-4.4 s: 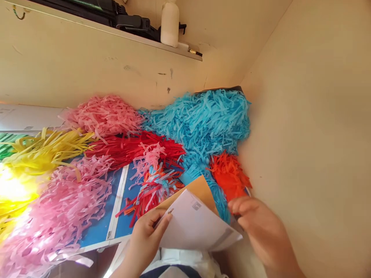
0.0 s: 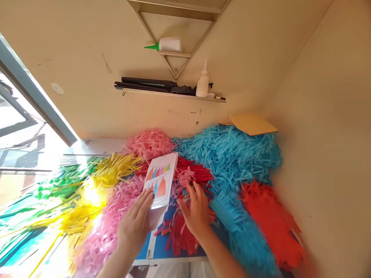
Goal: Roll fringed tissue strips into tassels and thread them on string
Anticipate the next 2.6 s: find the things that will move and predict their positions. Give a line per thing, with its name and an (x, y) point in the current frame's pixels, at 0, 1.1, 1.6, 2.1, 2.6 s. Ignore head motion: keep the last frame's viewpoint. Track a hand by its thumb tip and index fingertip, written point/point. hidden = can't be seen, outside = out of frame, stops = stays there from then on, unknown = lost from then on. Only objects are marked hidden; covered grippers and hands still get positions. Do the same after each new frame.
white packet with tassel garland picture: (159, 185) (171, 189) (174, 195) stops
multicolored tissue tassel bundle: (184, 225) (196, 237) (212, 235) (217, 235) (197, 231)
left hand: (147, 207)/(156, 192) (170, 206)/(176, 191) (182, 215)/(188, 201) stops
right hand: (176, 201)/(183, 185) (196, 242)/(195, 221) (194, 249)/(189, 230) (207, 236)/(198, 226) (204, 239)/(199, 222)

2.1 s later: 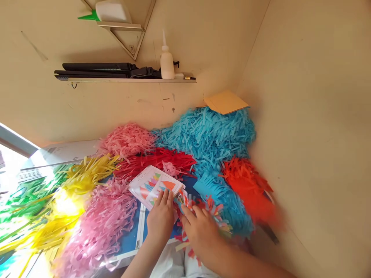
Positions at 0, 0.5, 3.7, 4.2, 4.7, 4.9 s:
white packet with tassel garland picture: (155, 189) (154, 189) (176, 219) (150, 203) (166, 227) (172, 226)
multicolored tissue tassel bundle: (198, 216) (179, 218) hidden (177, 177) (164, 201) (168, 200)
left hand: (164, 204)/(171, 192) (165, 205)/(170, 193) (155, 206)/(153, 206) (135, 218)/(136, 209) unknown

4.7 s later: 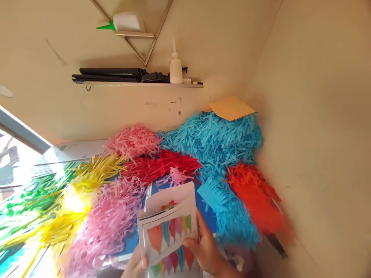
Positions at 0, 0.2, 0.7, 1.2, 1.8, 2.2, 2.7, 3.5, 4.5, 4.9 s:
white packet with tassel garland picture: (170, 234) (176, 233) (187, 240) (190, 237) (184, 234) (183, 237) (182, 238) (186, 241) (189, 247) (189, 239)
multicolored tissue tassel bundle: (169, 206) (173, 206) (183, 213) (188, 214) (184, 209) (183, 209) hidden hidden hidden hidden
right hand: (193, 238)/(195, 205) (191, 239)/(194, 209) (205, 217)/(205, 201) (207, 218)/(206, 206) (199, 208)/(194, 205) (199, 208)/(195, 196) (192, 208)/(189, 204) (182, 215)/(177, 215) (187, 220)/(195, 227) (197, 226)/(198, 217)

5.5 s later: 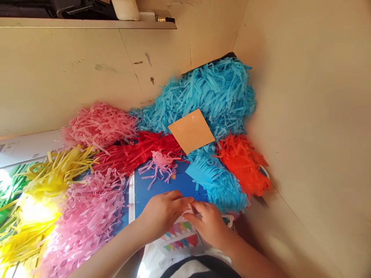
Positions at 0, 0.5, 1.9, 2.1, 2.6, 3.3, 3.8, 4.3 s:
white packet with tassel garland picture: (181, 230) (179, 234) (176, 222) (176, 220) (176, 220) (174, 230) stops
tan paper envelope: (191, 131) (191, 131) (191, 131) (189, 132) (187, 155) (182, 196) (180, 196) (179, 195)
left hand: (186, 207)/(195, 201) (184, 211)/(193, 203) (164, 212)/(170, 206) (164, 212)/(170, 206) (164, 207)/(171, 205) (167, 212)/(165, 189) stops
right hand: (184, 213)/(188, 214) (182, 216)/(185, 216) (194, 170)/(191, 164) (203, 130)/(205, 126) (201, 137)/(198, 138) (192, 181)/(185, 179) (188, 179)/(185, 181) (197, 176)/(193, 172)

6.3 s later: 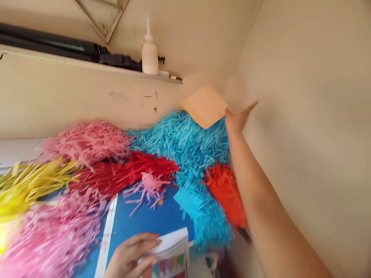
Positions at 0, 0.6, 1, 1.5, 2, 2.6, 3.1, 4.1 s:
white packet with tassel garland picture: (169, 257) (165, 267) (164, 274) (119, 243) (122, 231) (124, 227) (126, 224) (114, 267)
tan paper envelope: (205, 107) (183, 168) stops
left hand: (155, 261)/(161, 245) (158, 258)/(168, 244) (156, 263)/(168, 251) outside/(92, 258) (97, 270)/(111, 249) (100, 270)/(114, 249) (100, 268)/(115, 245) outside/(99, 261)
right hand: (228, 107)/(257, 103) (176, 250)/(191, 209) (177, 255)/(191, 213) (160, 264)/(160, 239) (129, 238)/(132, 238) (127, 233)/(129, 234) (123, 231)/(129, 232) (130, 244)/(131, 239)

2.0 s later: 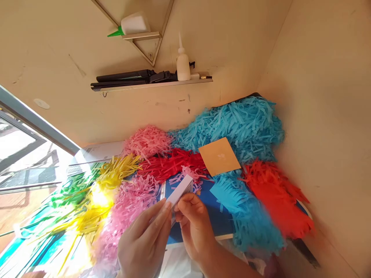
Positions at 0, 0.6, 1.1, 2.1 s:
white packet with tassel garland picture: (176, 198) (176, 195) (177, 194) (173, 219)
left hand: (164, 217)/(170, 207) (166, 217)/(172, 207) (165, 217)/(172, 204) (156, 229)/(165, 210)

